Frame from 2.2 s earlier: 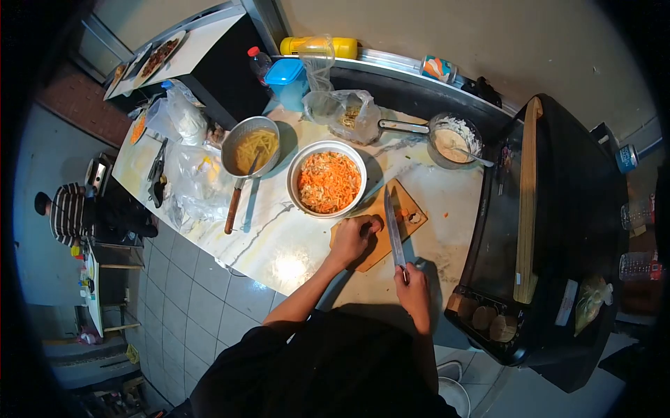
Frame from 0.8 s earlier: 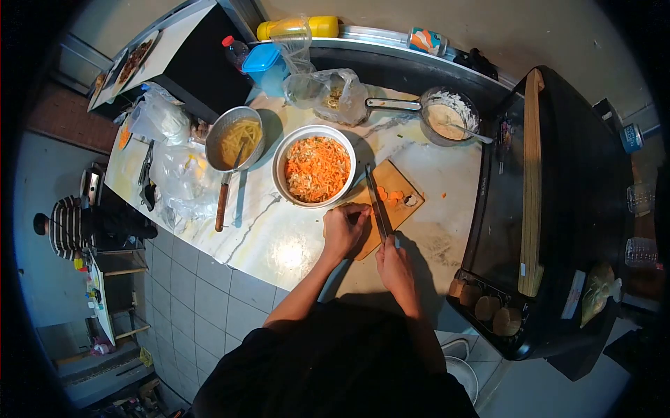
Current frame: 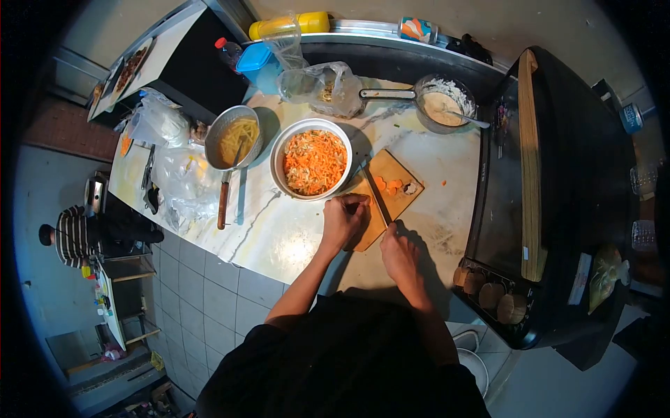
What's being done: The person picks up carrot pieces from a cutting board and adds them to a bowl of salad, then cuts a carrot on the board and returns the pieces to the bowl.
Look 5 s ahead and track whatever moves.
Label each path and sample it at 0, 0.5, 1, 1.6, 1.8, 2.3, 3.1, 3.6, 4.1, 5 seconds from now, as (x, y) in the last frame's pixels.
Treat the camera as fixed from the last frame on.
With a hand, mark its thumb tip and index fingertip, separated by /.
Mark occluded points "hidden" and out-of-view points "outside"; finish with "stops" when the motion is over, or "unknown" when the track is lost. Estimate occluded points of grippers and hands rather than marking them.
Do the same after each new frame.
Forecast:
right hand: (388, 236)/(395, 228) (383, 237)/(388, 234) (380, 240)/(386, 236) (385, 236)/(394, 222) (385, 235)/(390, 232) (380, 237)/(387, 235) (382, 235)/(394, 220) (380, 237)/(388, 233) (375, 241)/(384, 233) (380, 238)/(388, 231)

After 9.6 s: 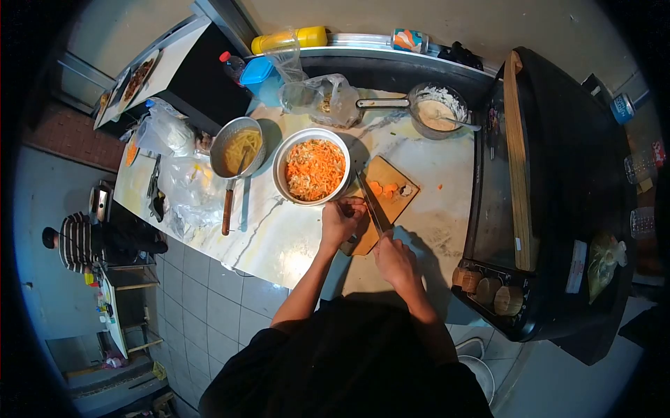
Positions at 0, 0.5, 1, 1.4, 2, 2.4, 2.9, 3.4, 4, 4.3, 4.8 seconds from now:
long kitchen knife: (376, 213) (377, 216) (377, 216) (382, 217) (387, 221) (384, 220) (390, 220) (382, 222) (382, 219) (346, 197) (337, 171)
bunch of carrot pieces: (365, 206) (364, 206) (364, 206) (366, 208) (370, 209) (370, 209) (372, 207) (370, 208) (370, 197) (328, 170) hidden
left hand: (360, 209)/(361, 201) (358, 209)/(359, 200) (357, 209)/(359, 201) (362, 207)/(362, 202) (364, 208)/(363, 202) (363, 207)/(362, 203) (366, 207)/(365, 201) (365, 209)/(365, 201) (362, 203)/(363, 192) (327, 173)/(325, 165) (289, 173)/(287, 168)
right hand: (376, 244)/(388, 236) (374, 247)/(386, 240) (380, 244)/(389, 239) (385, 244)/(392, 243) (389, 250)/(395, 247) (384, 249)/(388, 248) (393, 250)/(399, 248) (383, 248)/(387, 251) (386, 248)/(387, 254) (352, 221)/(358, 229) (344, 194)/(351, 199)

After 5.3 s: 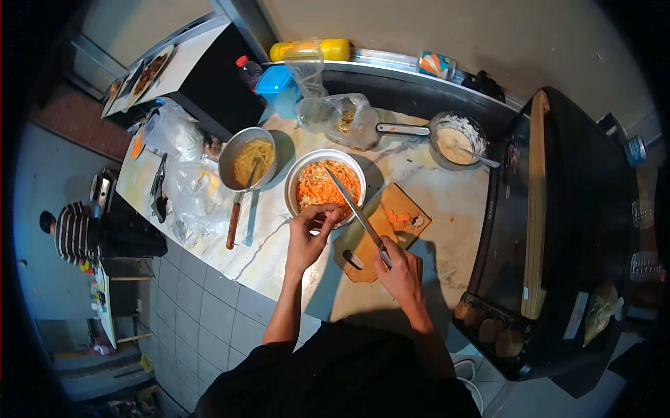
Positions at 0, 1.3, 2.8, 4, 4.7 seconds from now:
long kitchen knife: (362, 219) (325, 209) (360, 220) (398, 253) (390, 244)
carrot slice: (402, 217) (402, 217) (402, 217) (380, 231) (378, 241)
left hand: (336, 211)/(336, 205) (320, 211)/(316, 196) (313, 202)/(312, 207) (377, 231)/(373, 226) (376, 244)/(370, 236)
right hand: (379, 252)/(383, 235) (352, 235)/(351, 225) (372, 243)/(376, 234) (395, 283)/(400, 285) (389, 278)/(394, 274)

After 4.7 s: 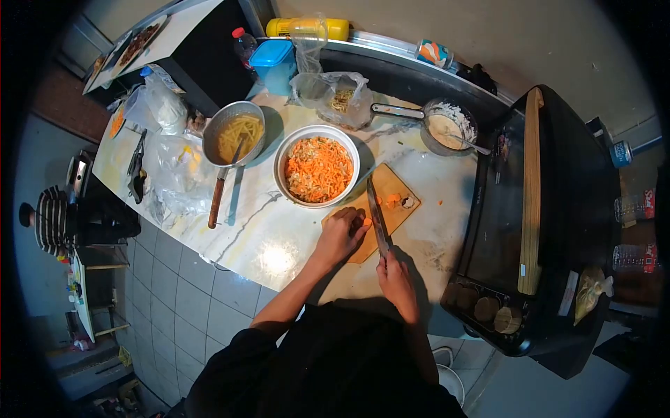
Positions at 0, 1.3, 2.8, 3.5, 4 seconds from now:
right hand: (379, 259)/(384, 256) (376, 252)/(383, 249) (374, 251)/(383, 245) (375, 246)/(383, 240) (373, 245)/(381, 240)

